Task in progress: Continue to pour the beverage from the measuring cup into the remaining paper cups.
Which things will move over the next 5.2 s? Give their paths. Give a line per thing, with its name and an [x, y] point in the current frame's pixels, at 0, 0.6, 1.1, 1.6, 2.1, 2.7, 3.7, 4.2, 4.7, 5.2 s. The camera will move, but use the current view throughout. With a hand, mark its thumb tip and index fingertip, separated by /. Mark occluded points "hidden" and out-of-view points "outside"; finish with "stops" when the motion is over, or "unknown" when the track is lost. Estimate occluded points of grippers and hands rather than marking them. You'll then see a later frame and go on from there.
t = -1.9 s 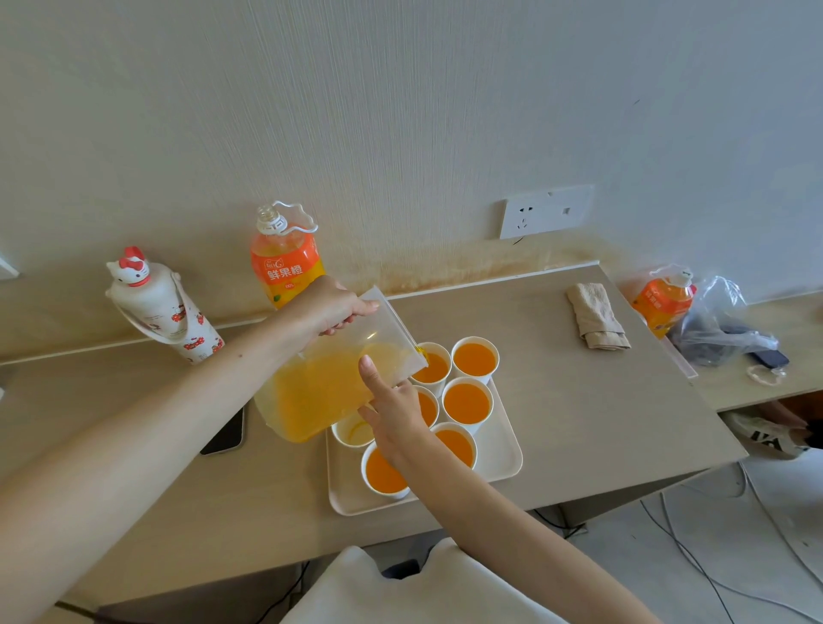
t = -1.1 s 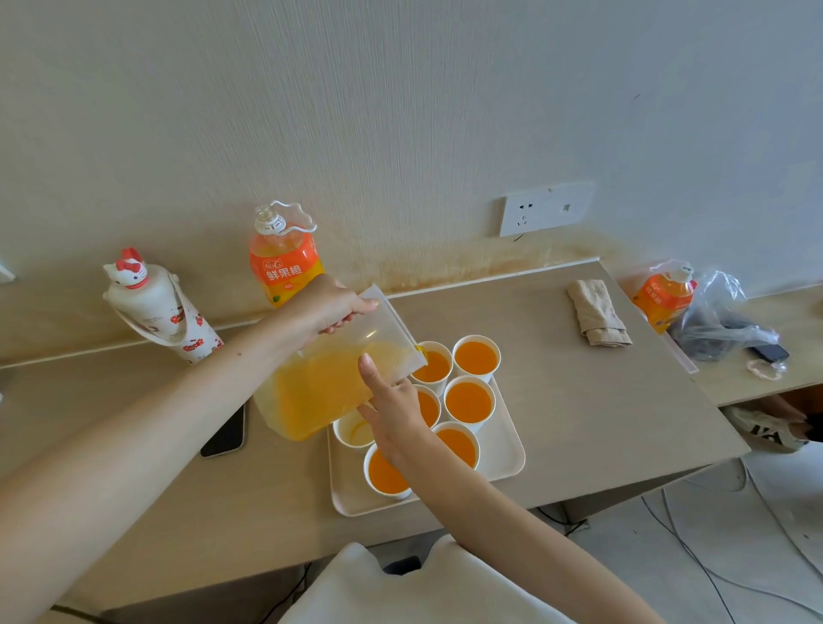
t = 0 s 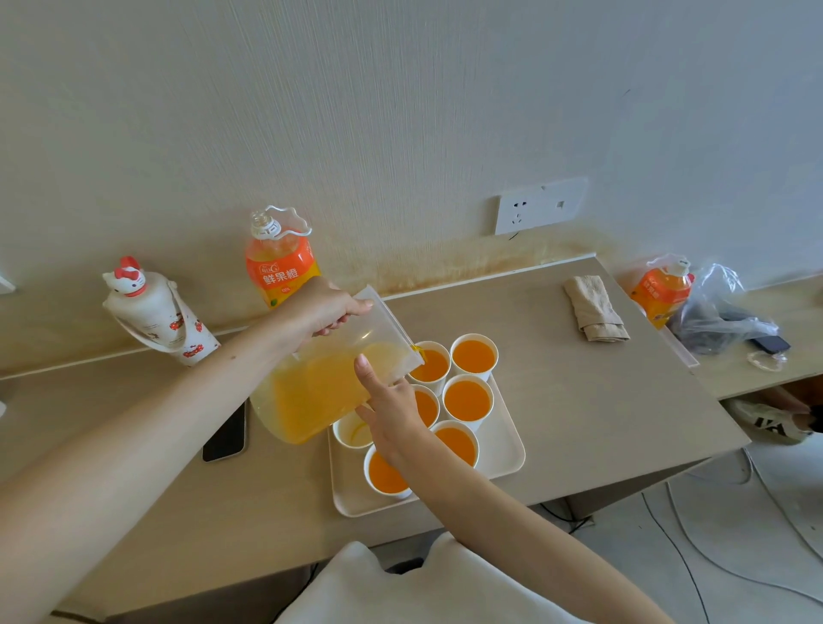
translucent plastic measuring jug: [334, 368] [337, 361] [335, 355] [293, 379] [284, 399] stops
left hand: [373, 303]/[344, 314] [370, 298]/[343, 309] [352, 286]/[323, 305] [305, 310]/[275, 330] [305, 332]/[274, 354] [314, 333]/[289, 349] [316, 332]/[297, 346] stops
right hand: [353, 361]/[365, 359] [351, 352]/[371, 346] [339, 350]/[375, 344] [288, 372]/[333, 358] [286, 388]/[311, 385] [293, 387]/[313, 387] [300, 387]/[311, 390] stops

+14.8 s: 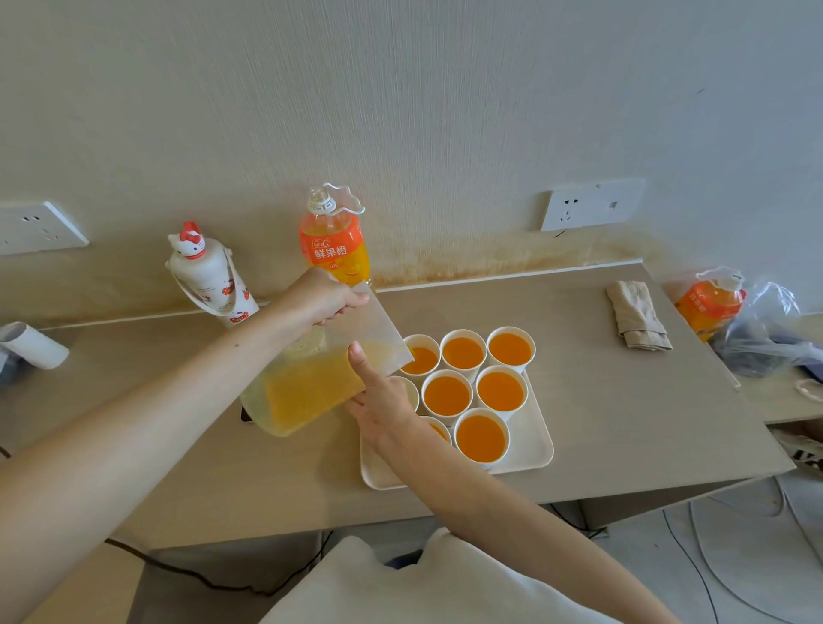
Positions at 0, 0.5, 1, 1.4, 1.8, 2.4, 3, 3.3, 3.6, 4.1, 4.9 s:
right hand: [345, 345]/[348, 351] [347, 345]/[347, 350] [347, 344]/[348, 349] [350, 345]/[351, 350] [351, 341]/[352, 349] [351, 341]/[352, 349] [352, 342]/[357, 346] [351, 340]/[354, 347] [350, 341]/[354, 348] [350, 342]/[352, 351] [351, 338]/[369, 340]

